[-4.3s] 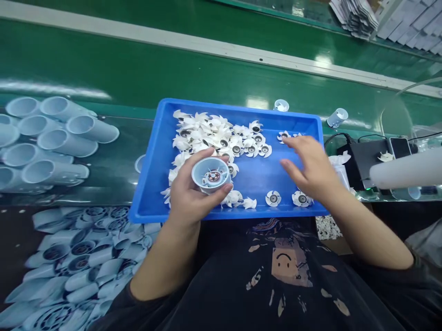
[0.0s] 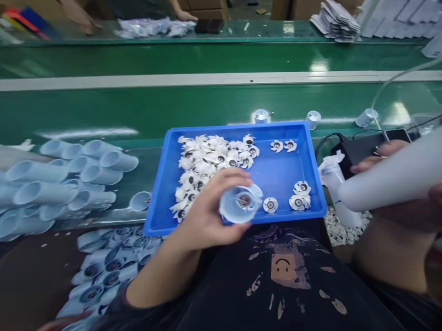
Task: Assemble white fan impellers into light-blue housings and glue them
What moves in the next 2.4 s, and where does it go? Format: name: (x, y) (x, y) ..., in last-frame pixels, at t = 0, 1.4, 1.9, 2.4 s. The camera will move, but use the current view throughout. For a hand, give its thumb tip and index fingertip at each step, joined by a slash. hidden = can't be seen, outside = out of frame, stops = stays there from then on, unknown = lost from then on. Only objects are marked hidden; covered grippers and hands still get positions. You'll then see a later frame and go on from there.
light-blue housing: (240, 203) (284, 208) (199, 180) (214, 177)
white glue dispenser: (395, 177) (383, 151) (382, 156) (382, 156)
left hand: (248, 217)/(251, 185) (292, 227)/(294, 182) (227, 180)/(203, 166) (230, 184)/(214, 163)

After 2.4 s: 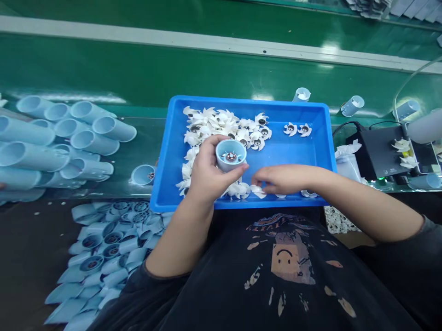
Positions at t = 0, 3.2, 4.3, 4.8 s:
light-blue housing: (231, 154) (308, 91) stops
light-blue housing: hidden (214, 168) (321, 211) (286, 193)
white glue dispenser: (426, 127) hidden outside outside
left hand: (245, 165)/(229, 140) (227, 183)/(216, 146) (338, 219)/(332, 204) (297, 212)/(299, 170)

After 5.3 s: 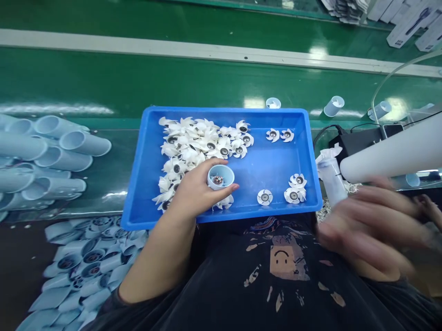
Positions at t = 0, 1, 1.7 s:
light-blue housing: (220, 177) (230, 184) (235, 186)
white fan impeller: (264, 197) (265, 187) (273, 175)
left hand: (238, 183)/(228, 164) (248, 194)/(237, 174) (252, 198)/(249, 170)
right hand: (294, 186)/(291, 167) (270, 186)/(265, 187) (271, 174)/(261, 169)

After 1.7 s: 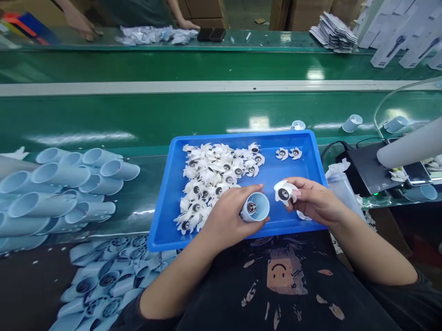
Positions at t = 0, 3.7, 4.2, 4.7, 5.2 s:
light-blue housing: (256, 208) (295, 133) stops
light-blue housing: hidden (302, 237) (294, 234) (227, 202) (242, 197)
white glue dispenser: (413, 144) hidden (399, 179) (428, 172) (428, 172)
left hand: (267, 216)/(263, 190) (319, 243)/(316, 221) (303, 249)/(305, 211) (252, 209)/(225, 185) (254, 204)/(240, 188)

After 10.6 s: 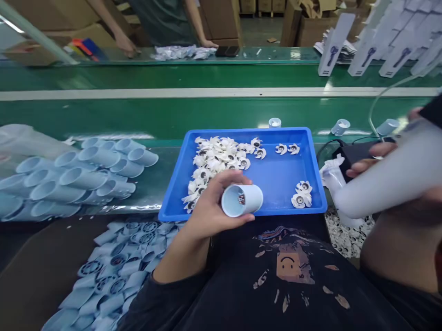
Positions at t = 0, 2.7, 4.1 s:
light-blue housing: (242, 200) (248, 186) (248, 203)
left hand: (252, 215)/(243, 180) (256, 197)/(251, 177) (261, 207)/(258, 188)

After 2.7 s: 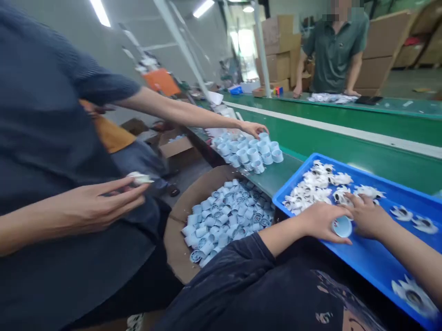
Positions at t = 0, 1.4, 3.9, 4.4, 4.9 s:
light-blue housing: (342, 226) (345, 244) (378, 277) (375, 270) (370, 269)
left hand: (344, 241)/(351, 220) (358, 259)/(362, 238) (390, 289)/(379, 267) (366, 285)/(397, 253) (394, 322)/(378, 258)
right hand: (356, 226)/(337, 210) (361, 254)/(352, 242) unknown

